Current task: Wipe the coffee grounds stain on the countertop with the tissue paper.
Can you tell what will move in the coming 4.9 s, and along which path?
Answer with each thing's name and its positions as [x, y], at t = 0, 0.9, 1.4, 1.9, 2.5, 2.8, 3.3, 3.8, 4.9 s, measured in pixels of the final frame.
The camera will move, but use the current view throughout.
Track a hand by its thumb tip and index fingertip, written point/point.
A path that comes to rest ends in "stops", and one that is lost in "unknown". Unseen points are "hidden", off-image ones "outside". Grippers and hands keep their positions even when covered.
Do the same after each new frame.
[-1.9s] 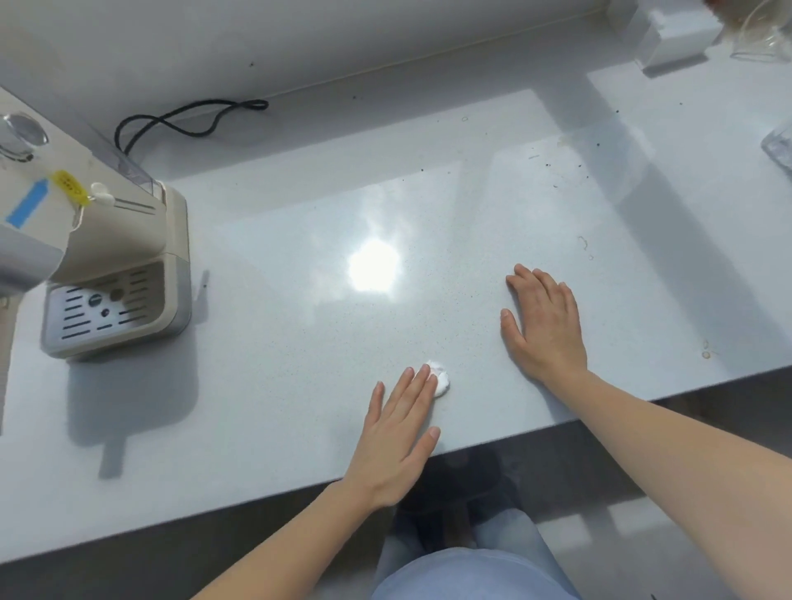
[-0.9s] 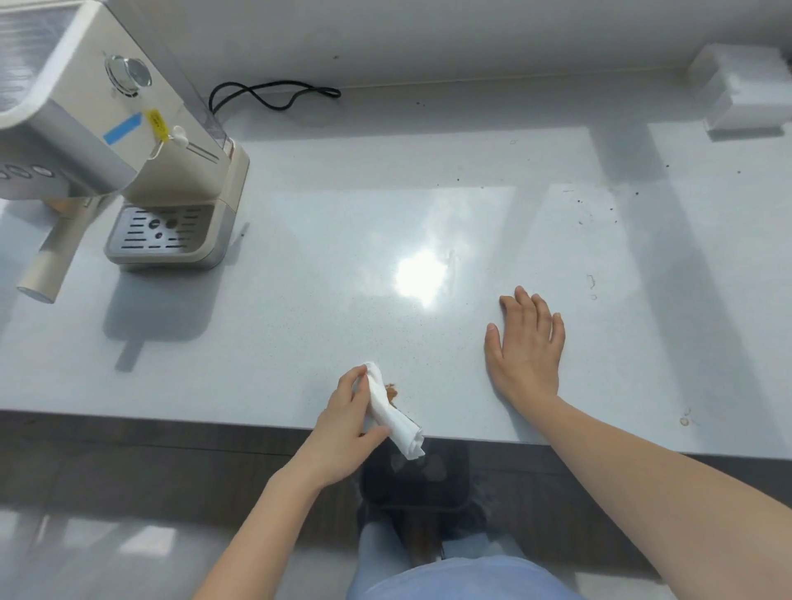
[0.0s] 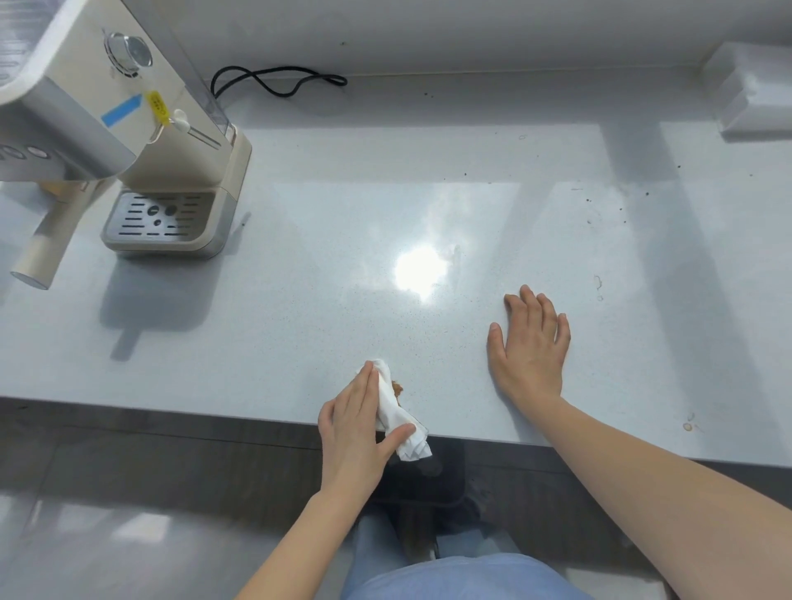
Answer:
white tissue paper: [398, 414] [416, 412] [433, 419] [469, 439] [440, 403] [447, 382] [549, 390] [418, 428] [340, 429]
left hand: [412, 423]/[376, 367] [427, 448]/[422, 383] [435, 447]/[441, 401] [469, 453]/[478, 428] [459, 410]/[438, 368] [458, 401]/[432, 321] [337, 320]/[326, 283] [343, 326]/[339, 288] [336, 321]/[333, 286]
right hand: [499, 327]/[512, 299] [499, 325]/[512, 299] [499, 324]/[512, 299] [502, 345]/[501, 323] [435, 418]/[435, 396] [443, 370]/[446, 373] [545, 383]/[561, 386] [420, 425]/[431, 426] [352, 423]/[342, 411]

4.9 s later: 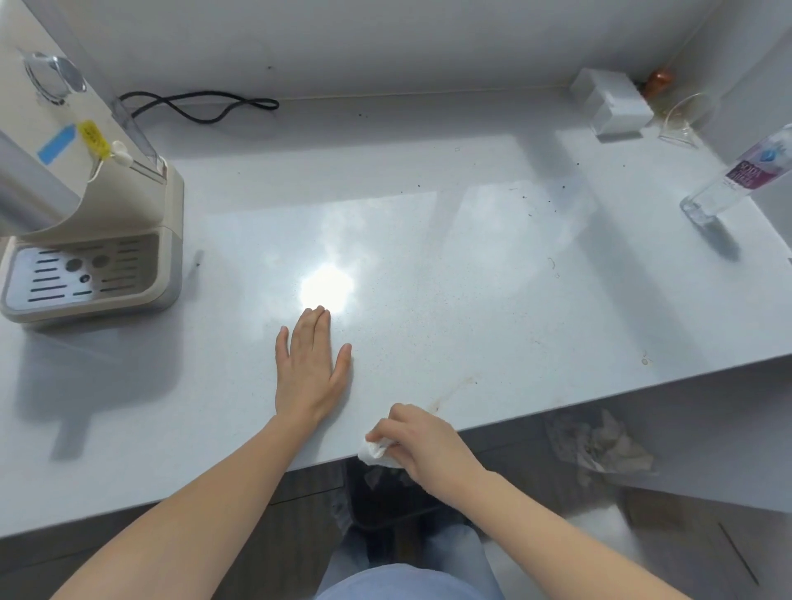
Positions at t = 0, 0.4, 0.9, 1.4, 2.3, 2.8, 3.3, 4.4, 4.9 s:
white tissue paper: [376, 452] [506, 359] [408, 424] [483, 343] [355, 424] [324, 351] [429, 244] [375, 260] [326, 405]
left hand: [343, 344]/[324, 311] [341, 344]/[323, 311] [344, 346]/[323, 312] [344, 347]/[323, 312] [317, 337]/[313, 303] [277, 340]/[272, 301] [278, 317]/[264, 286] [270, 315]/[256, 282] [259, 309]/[256, 283]
right hand: [388, 442]/[372, 434] [512, 368]/[503, 346] [424, 424]/[408, 413] [489, 351]/[488, 335] [371, 427]/[355, 411] [334, 359]/[327, 345] [432, 247]/[427, 239] [383, 261]/[372, 254] [343, 385]/[324, 391]

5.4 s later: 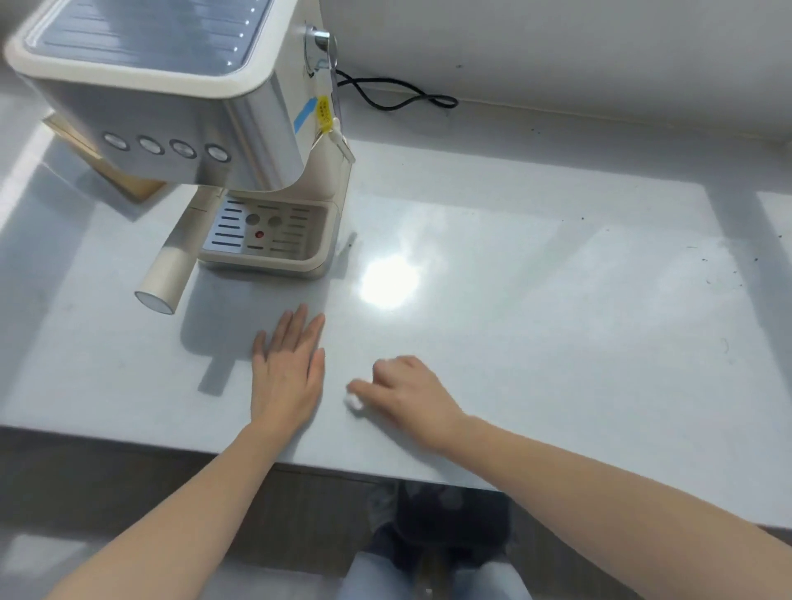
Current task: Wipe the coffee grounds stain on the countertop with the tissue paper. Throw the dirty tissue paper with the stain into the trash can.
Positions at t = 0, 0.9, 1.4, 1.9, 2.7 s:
white tissue paper: [356, 401] [438, 326] [424, 456] [556, 461] [654, 504]
left hand: [316, 350]/[317, 317] [322, 349]/[310, 311] [320, 352]/[311, 317] [452, 392]/[456, 358] [461, 433]/[453, 394]
right hand: [371, 393]/[363, 386] [458, 322]/[443, 315] [449, 447]/[430, 442] [570, 483]/[566, 459] [672, 514]/[659, 491]

